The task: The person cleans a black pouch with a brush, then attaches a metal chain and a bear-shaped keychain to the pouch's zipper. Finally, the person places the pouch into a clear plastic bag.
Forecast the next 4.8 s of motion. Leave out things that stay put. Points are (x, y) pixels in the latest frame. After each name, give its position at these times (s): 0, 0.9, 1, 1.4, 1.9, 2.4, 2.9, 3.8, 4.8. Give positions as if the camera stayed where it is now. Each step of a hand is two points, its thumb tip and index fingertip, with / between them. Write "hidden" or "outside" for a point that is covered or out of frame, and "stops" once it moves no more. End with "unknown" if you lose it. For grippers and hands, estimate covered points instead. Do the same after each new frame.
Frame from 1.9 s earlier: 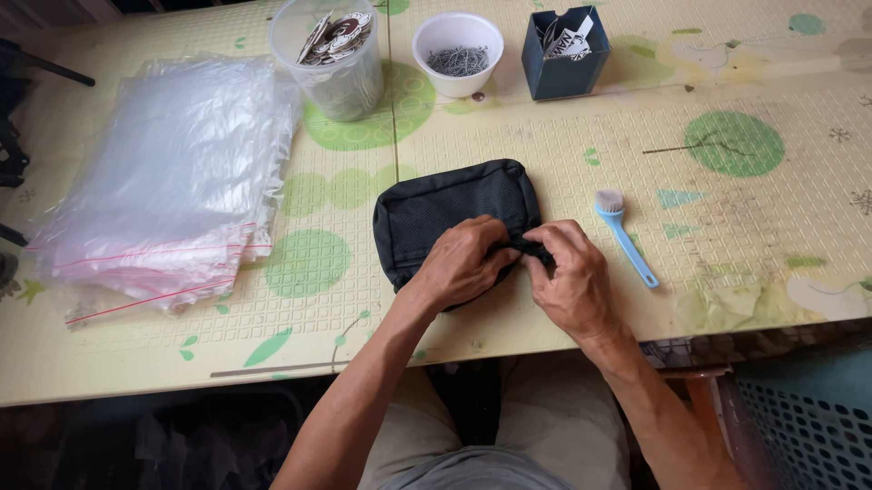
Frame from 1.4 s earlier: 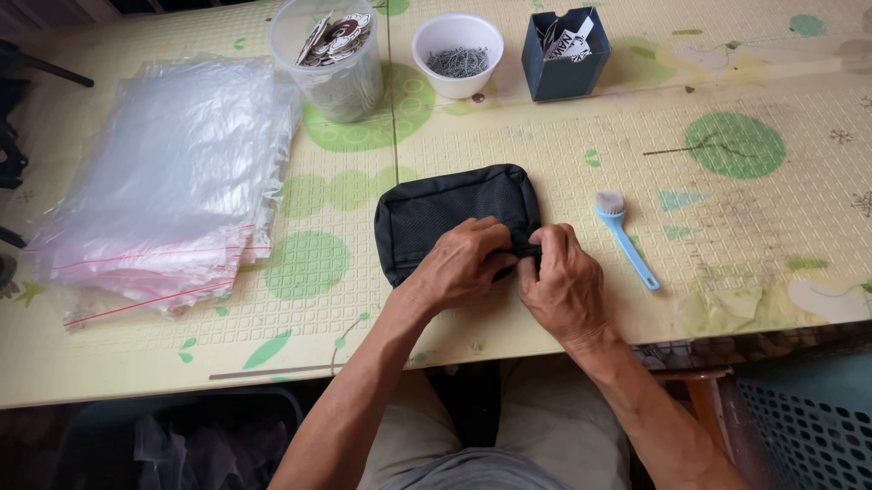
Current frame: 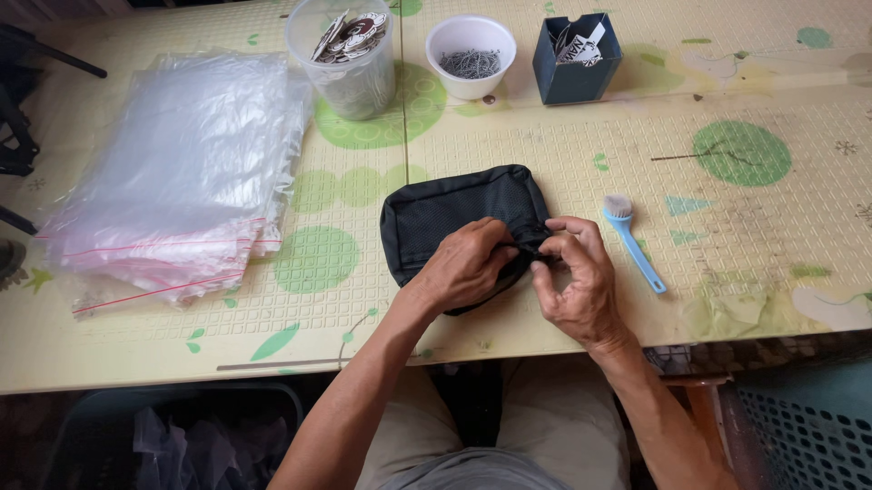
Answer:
short metal chain: hidden hidden hidden hidden hidden hidden hidden (483, 63) (484, 85)
left hand: (514, 253)/(508, 249) (510, 251)/(511, 251) (511, 252)/(510, 251) (512, 256)/(512, 253) (507, 269)/(506, 254) (512, 276)/(515, 269) (512, 265)/(490, 219) (446, 185)/(447, 170) (447, 127)/(435, 107)
right hand: (539, 261)/(545, 255) (541, 255)/(538, 250) (542, 252)/(538, 246) (543, 258)/(543, 245) (512, 267)/(533, 268) (539, 263)/(549, 267) (506, 236)/(499, 214) (481, 51)/(480, 39) (489, 55)/(501, 49)

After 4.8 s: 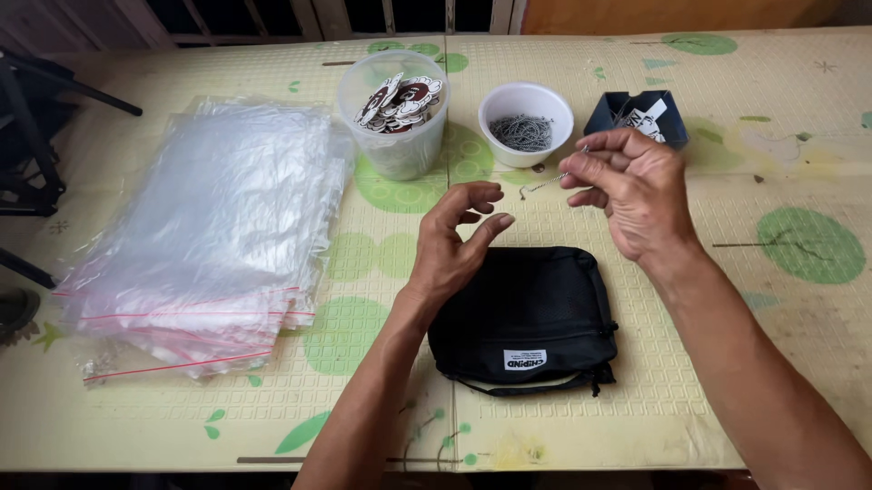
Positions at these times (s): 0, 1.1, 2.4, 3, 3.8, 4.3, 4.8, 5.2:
short metal chain: (559, 178) (529, 222) (525, 208) (525, 217) (516, 217) (521, 214) (524, 212) (529, 218)
left hand: (512, 217)/(500, 194) (526, 214)/(520, 223) (532, 213)/(517, 186) (523, 205)/(509, 180) (504, 206)/(489, 184) (498, 203)/(484, 187) (500, 201)/(486, 188) (521, 211)/(503, 192)
right hand: (569, 151)/(580, 142) (534, 217)/(536, 216) (541, 202)/(535, 214) (530, 217)/(537, 213) (532, 228)/(535, 214) (540, 215)/(544, 211) (523, 226)/(538, 209) (525, 218)/(529, 208)

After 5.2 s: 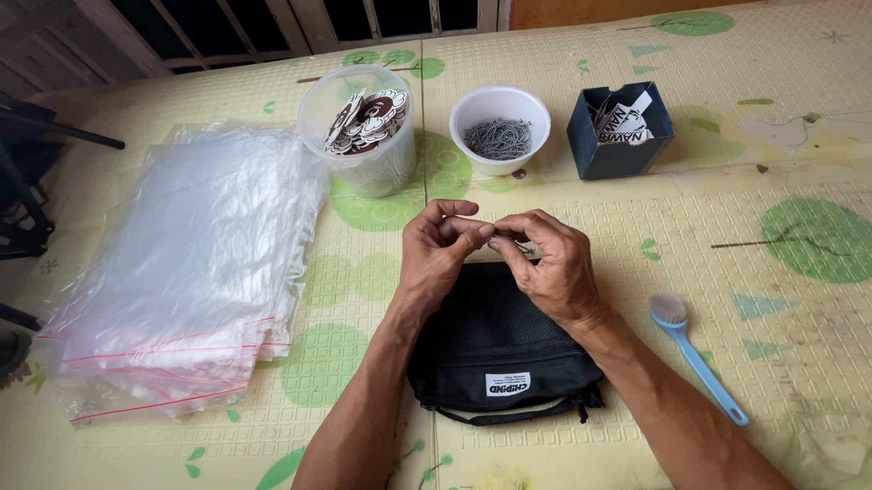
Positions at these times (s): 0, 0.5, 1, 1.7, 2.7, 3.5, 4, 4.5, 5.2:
short metal chain: (499, 235) (499, 237) (494, 238) (495, 242) (594, 412) (587, 395) (576, 398) (575, 402) (567, 397)
left hand: (491, 228)/(474, 208) (490, 229)/(475, 215) (491, 232)/(477, 220) (490, 242)/(475, 213) (583, 434)/(573, 442) (544, 382)/(546, 369) (552, 391)/(558, 378) (559, 403)/(556, 382) (555, 400)/(533, 376)
right hand: (492, 238)/(495, 227) (497, 236)/(499, 235) (496, 235)/(492, 239) (496, 239)/(493, 244) (600, 409)/(596, 414) (600, 396)/(598, 403) (586, 399)/(583, 406) (583, 402)/(583, 409) (579, 403)/(580, 415)

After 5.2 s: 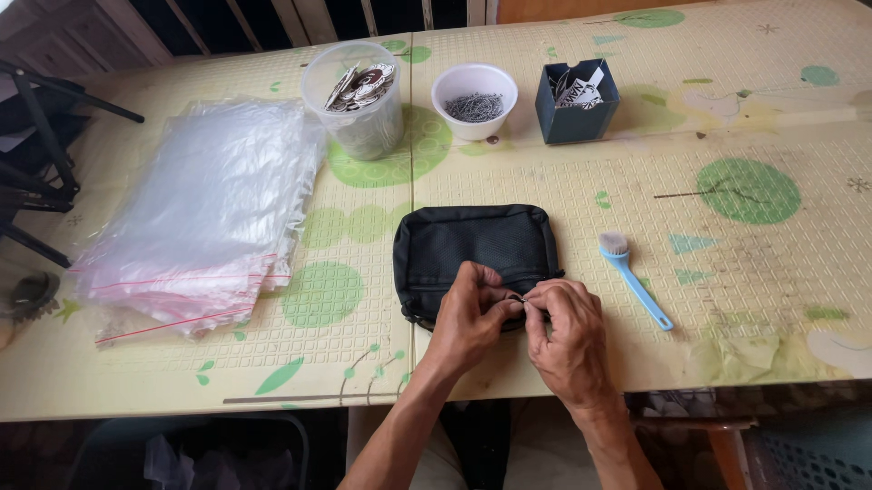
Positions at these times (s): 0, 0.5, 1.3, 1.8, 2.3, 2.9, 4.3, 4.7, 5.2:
short metal chain: (522, 299) (523, 305) (525, 306) (522, 308) (525, 312) (536, 319) stops
left hand: (513, 305)/(496, 287) (515, 312)/(504, 289) (515, 311)/(512, 293) (514, 317)/(514, 294) (516, 314)/(513, 297) (517, 323)/(528, 311) (532, 321)/(536, 304) stops
right hand: (531, 302)/(530, 309) (530, 304)/(533, 315) (531, 308)/(534, 316) (528, 309)/(531, 319) (524, 310)/(530, 317) (545, 318)/(539, 316) stops

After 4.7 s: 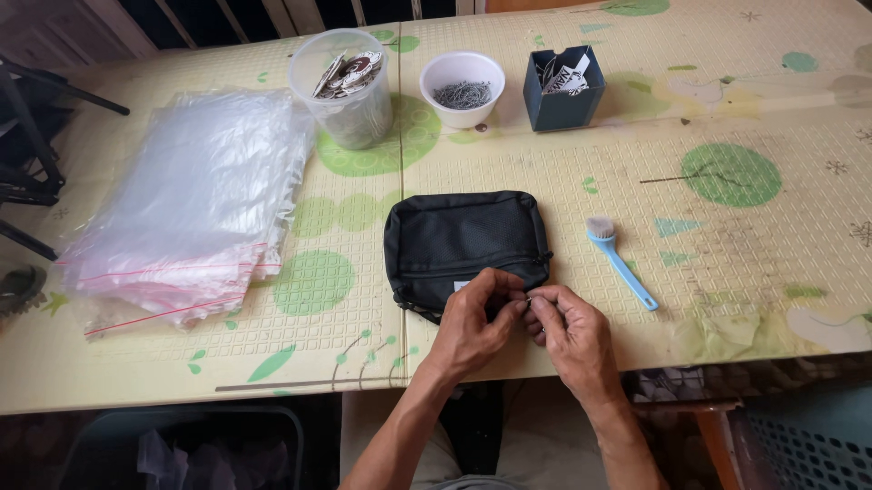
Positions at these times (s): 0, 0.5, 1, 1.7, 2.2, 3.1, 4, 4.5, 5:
left hand: (524, 305)/(522, 288) (522, 301)/(520, 286) (519, 296)/(518, 287) (512, 295)/(516, 282) (513, 293)/(508, 278) (508, 293)/(511, 279) (508, 294)/(504, 277) stops

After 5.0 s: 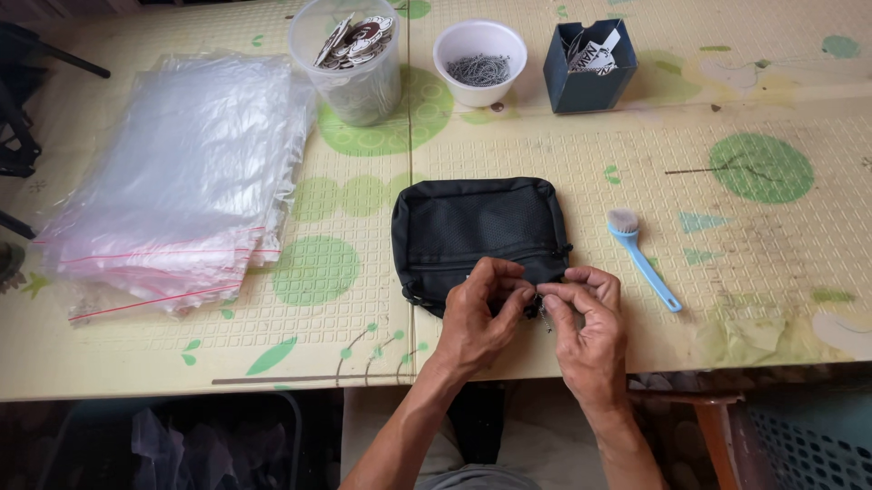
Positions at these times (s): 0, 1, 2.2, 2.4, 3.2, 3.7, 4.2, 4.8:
short metal chain: (541, 299) (537, 298) (535, 304) (535, 303) (545, 309) (546, 310) (547, 316) (566, 308)
right hand: (552, 296)/(541, 289) (543, 300)/(544, 304) (542, 306)/(537, 308) (542, 306)/(537, 308) (565, 300)/(555, 289) (561, 324)/(559, 304) (565, 330)/(559, 338) (576, 302)/(566, 315)

